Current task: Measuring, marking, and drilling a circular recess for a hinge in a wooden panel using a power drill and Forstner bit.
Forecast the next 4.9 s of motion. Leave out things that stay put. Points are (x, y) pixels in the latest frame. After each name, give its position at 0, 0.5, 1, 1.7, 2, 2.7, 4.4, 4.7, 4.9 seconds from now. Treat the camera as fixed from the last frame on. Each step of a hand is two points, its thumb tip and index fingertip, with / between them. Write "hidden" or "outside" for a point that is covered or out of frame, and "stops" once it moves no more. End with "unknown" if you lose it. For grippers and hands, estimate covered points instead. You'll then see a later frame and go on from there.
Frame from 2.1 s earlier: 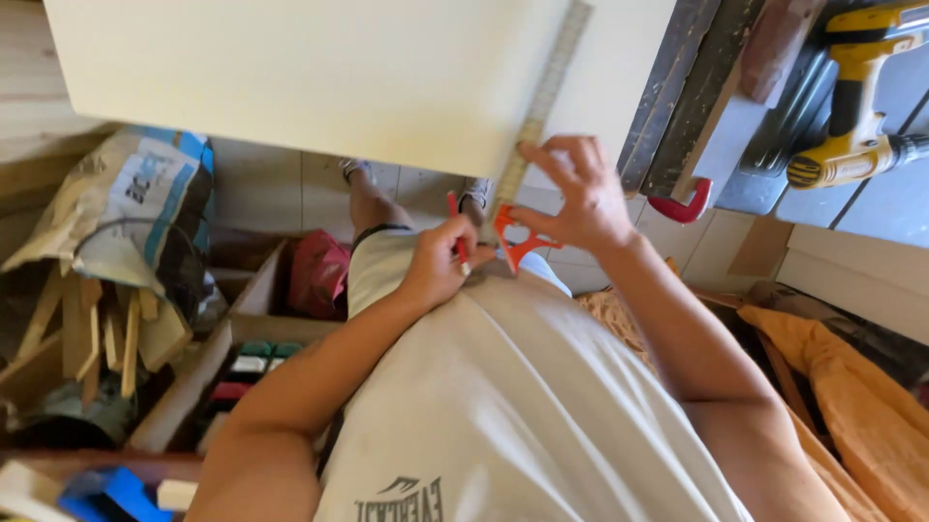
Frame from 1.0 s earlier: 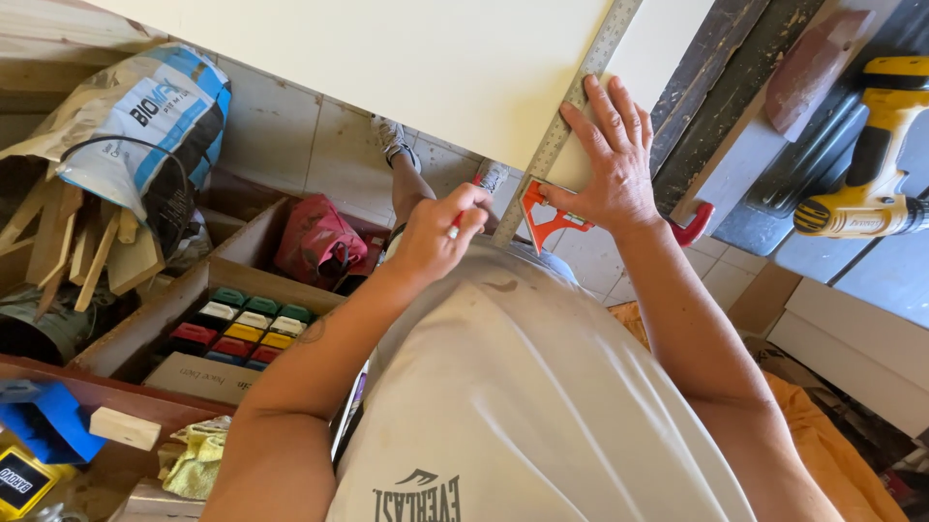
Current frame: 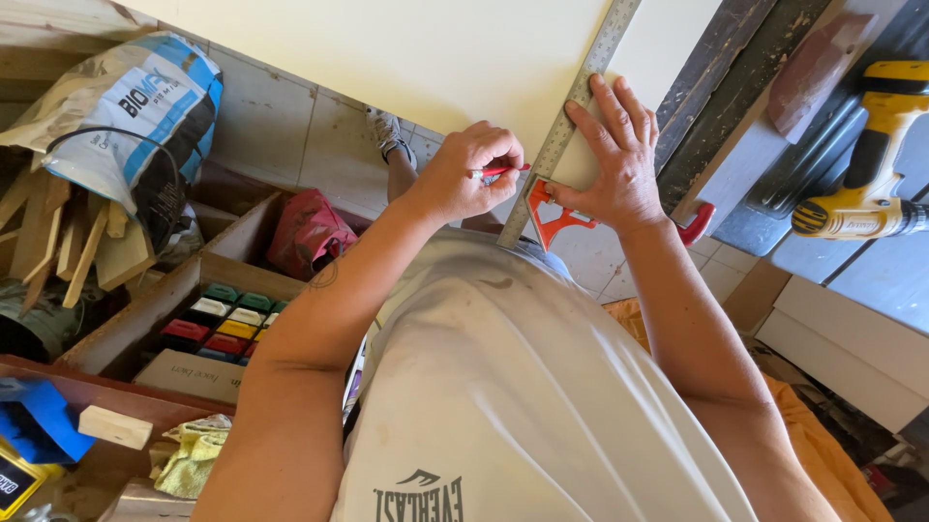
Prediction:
combination square with orange head: (544, 174) (545, 173) (544, 174) (545, 175) (546, 174) (572, 180) (774, 127) stops
red pencil: (499, 170) (500, 169) (499, 170) (506, 160) (502, 164) (518, 226) (689, 127) stops
left hand: (511, 171)/(512, 170) (513, 168)/(513, 169) (510, 171)/(512, 172) (520, 159)/(520, 159) (516, 165)/(515, 167) (540, 238)/(532, 223) unknown
right hand: (547, 183)/(570, 107) (545, 182)/(569, 107) (547, 183)/(568, 108) (546, 182)/(569, 106) (545, 183)/(568, 107) (572, 203)/(610, 150) (828, 168)/(840, 175) (865, 202)/(892, 228) (866, 194)/(845, 222)

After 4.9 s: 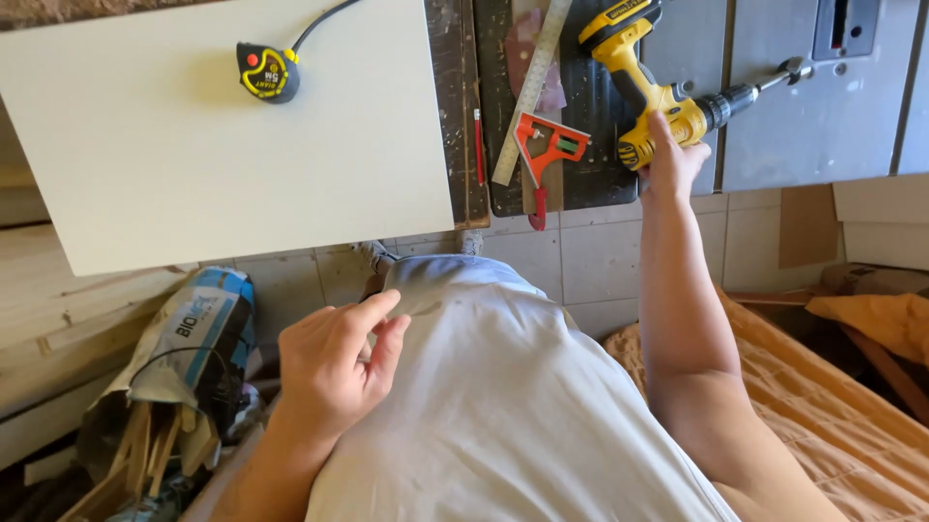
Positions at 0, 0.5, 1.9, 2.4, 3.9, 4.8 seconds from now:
yellow cordless drill: (649, 99) (666, 81) (405, 319) (660, 229) (732, 128) (726, 110)
steel Forstner bit: (785, 74) (798, 52) (619, 127) outside (810, 34) (789, 47)
left hand: (401, 319)/(392, 298) (435, 280)/(439, 266) (470, 244)/(466, 271) (632, 264)/(619, 259) (658, 143)/(706, 113) (662, 118)/(698, 105)
right hand: (661, 108)/(682, 133) (702, 93)/(696, 104) (510, 209)/(511, 223) (821, 210)/(796, 125) (767, 82)/(723, 90) (765, 78)/(762, 81)

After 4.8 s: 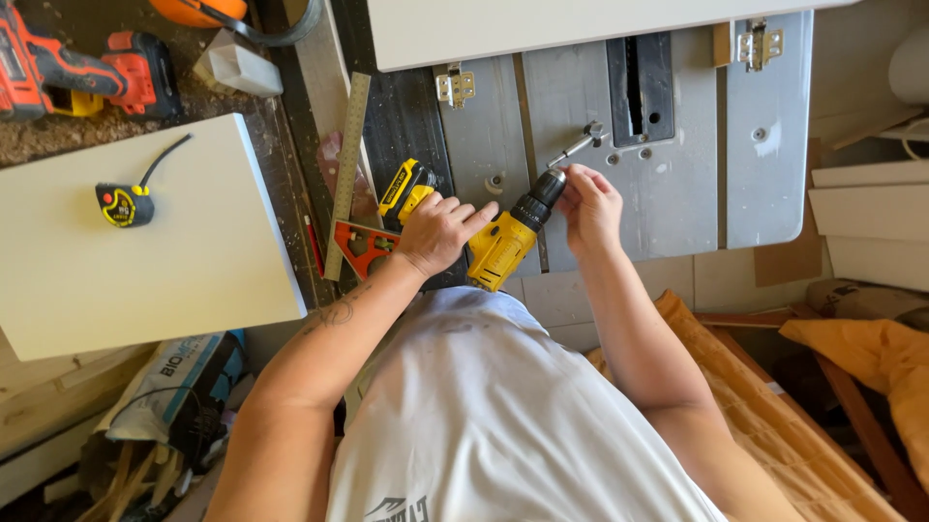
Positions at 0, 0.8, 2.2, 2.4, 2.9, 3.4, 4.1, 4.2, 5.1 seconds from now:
yellow cordless drill: (472, 232) (468, 224) (447, 234) stops
steel Forstner bit: (581, 144) (568, 149) (568, 149) (568, 149) (568, 149) (568, 149) (568, 149) (568, 149) (561, 152)
red and black cordless drill: (61, 70) (61, 70) (291, 269) (214, 317) (195, 310) (207, 315) (163, 394) (132, 399) (254, 348)
small screwdriver bit: hidden hidden (236, 206) (75, 325) outside (133, 192) (218, 92) (212, 107) (219, 119)
left hand: (468, 216)/(496, 204) (474, 204)/(498, 196) (307, 223)/(320, 232) (270, 337)/(275, 333) (225, 346)/(236, 315) (218, 358)/(221, 349) (151, 387)/(150, 381) (145, 402)/(142, 399) (274, 386)/(281, 353)
right hand: (571, 169)/(573, 169) (550, 204)/(570, 199) (154, 213)/(178, 210) (114, 297)/(107, 252) (76, 383)/(41, 339) (338, 172)/(351, 158) (261, 96)/(260, 100) (253, 116)/(252, 110) (555, 149)/(569, 163)

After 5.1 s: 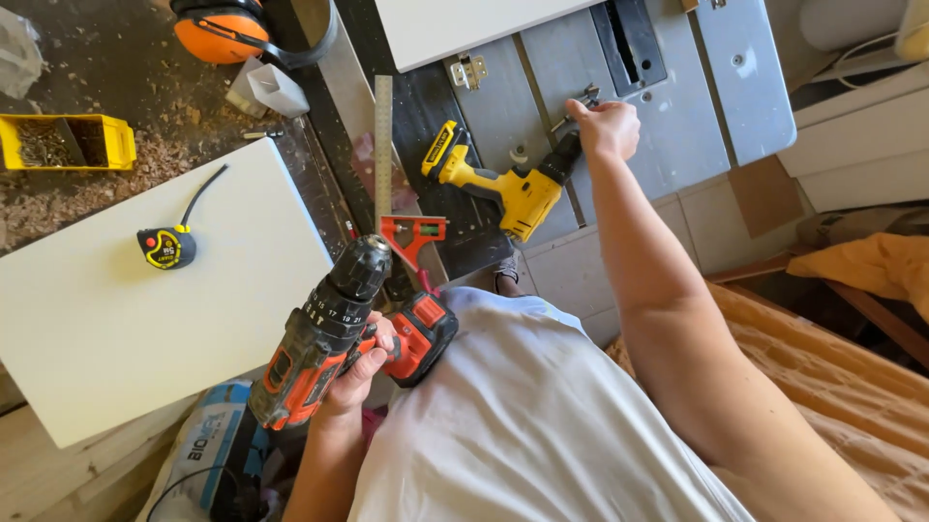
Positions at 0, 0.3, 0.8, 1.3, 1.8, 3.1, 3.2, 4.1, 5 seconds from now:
steel Forstner bit: (578, 106) (586, 92) (476, 150) (270, 291) (159, 380) (243, 377) (239, 381) (274, 288) (308, 220)
red and black cordless drill: (337, 341) (376, 348) (379, 324) (303, 359) (290, 374) (290, 430) (289, 435) (318, 440) (349, 398)
left hand: (380, 353)/(380, 318) (428, 353)/(420, 314) (425, 348)/(422, 302) (352, 384)/(344, 338) (339, 396)/(346, 356) (373, 386)/(377, 382) (369, 386)/(373, 382) (362, 363)/(361, 354) (362, 334)/(366, 321)
right hand: (570, 107)/(584, 118) (575, 97)/(580, 97) (453, 185)/(475, 160) (275, 285)/(297, 265) (207, 353)/(200, 337) (291, 363)/(267, 362) (267, 370)/(262, 366) (227, 448)/(232, 388) (278, 396)/(298, 374)

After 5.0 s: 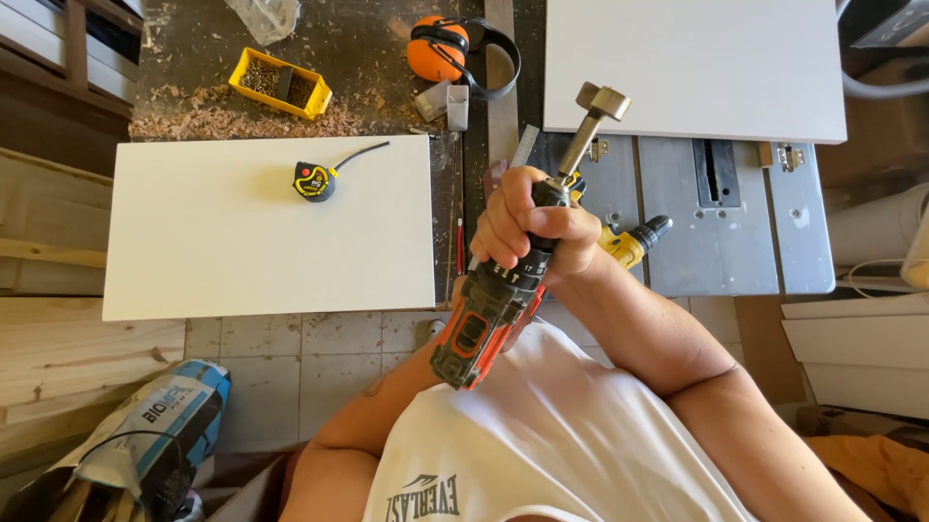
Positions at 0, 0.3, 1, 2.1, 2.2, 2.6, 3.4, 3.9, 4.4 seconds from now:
steel Forstner bit: (589, 125) (575, 121) (573, 119) (609, 144) (606, 149) (601, 166) (554, 163) (399, 219) (174, 298)
red and black cordless drill: (496, 302) (501, 294) (498, 286) (497, 297) (499, 294) (506, 306) (500, 307) (408, 365) (240, 441)
left hand: (492, 277)/(497, 269) (490, 263)/(497, 262) (504, 260)/(497, 230) (496, 266)/(493, 279) (503, 271)/(498, 285) (513, 302)/(507, 289) (511, 297)/(500, 282) (429, 356)/(419, 342) (263, 422)/(249, 399)
right hand: (528, 225)/(527, 229) (521, 212)/(521, 219) (538, 293)/(480, 247) (511, 222)/(513, 230) (511, 223)/(517, 236) (522, 254)/(515, 245) (556, 245)/(517, 216) (420, 328)/(369, 286) (185, 415)/(181, 373)

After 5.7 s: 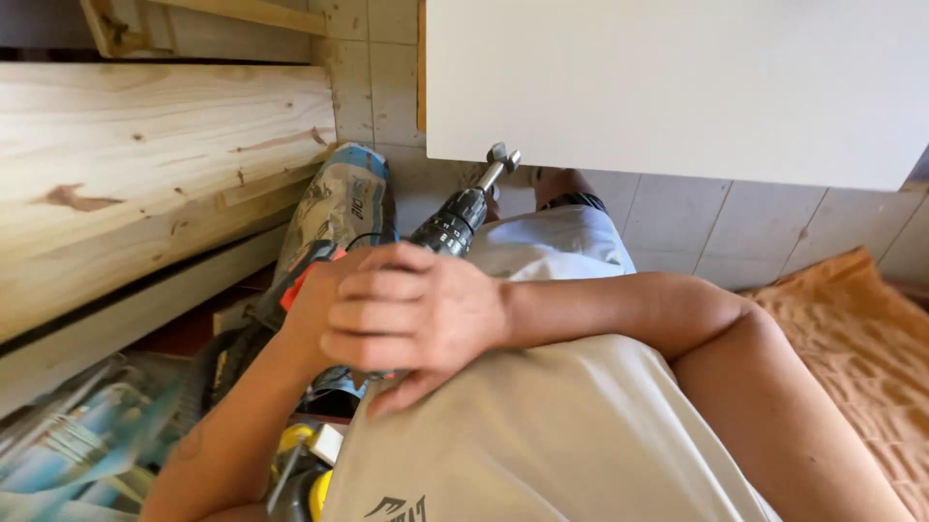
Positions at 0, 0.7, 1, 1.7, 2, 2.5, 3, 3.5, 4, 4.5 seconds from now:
steel Forstner bit: (496, 165) (565, 124) (532, 112) (448, 131) (496, 149) (500, 123) (493, 117) (487, 122) (534, 121) (528, 106)
red and black cordless drill: (392, 268) (417, 267) (369, 241) (299, 191) (360, 192) (380, 197) (361, 202) (348, 191) (418, 153) (426, 143)
cream-white wooden panel: (675, 80) (675, 80) (675, 80) (675, 80) (675, 80) (667, 73) (662, 61) (613, 60) stops
left hand: (400, 293)/(393, 281) (411, 274)/(407, 260) (359, 232)/(356, 241) (296, 234)/(303, 208) (316, 222)/(325, 207) (372, 210)/(387, 199) (353, 207)/(366, 204) (351, 210)/(360, 181) (370, 189)/(387, 161) (387, 164)/(403, 155)
right hand: (371, 414)/(330, 338) (485, 258)/(449, 183) (410, 175)/(422, 157) (259, 247)/(212, 196) (370, 240)/(316, 212) (678, 184)/(640, 143) (663, 171)/(646, 129) (569, 179)/(563, 182) (459, 196)/(441, 192) (469, 205)/(449, 198)

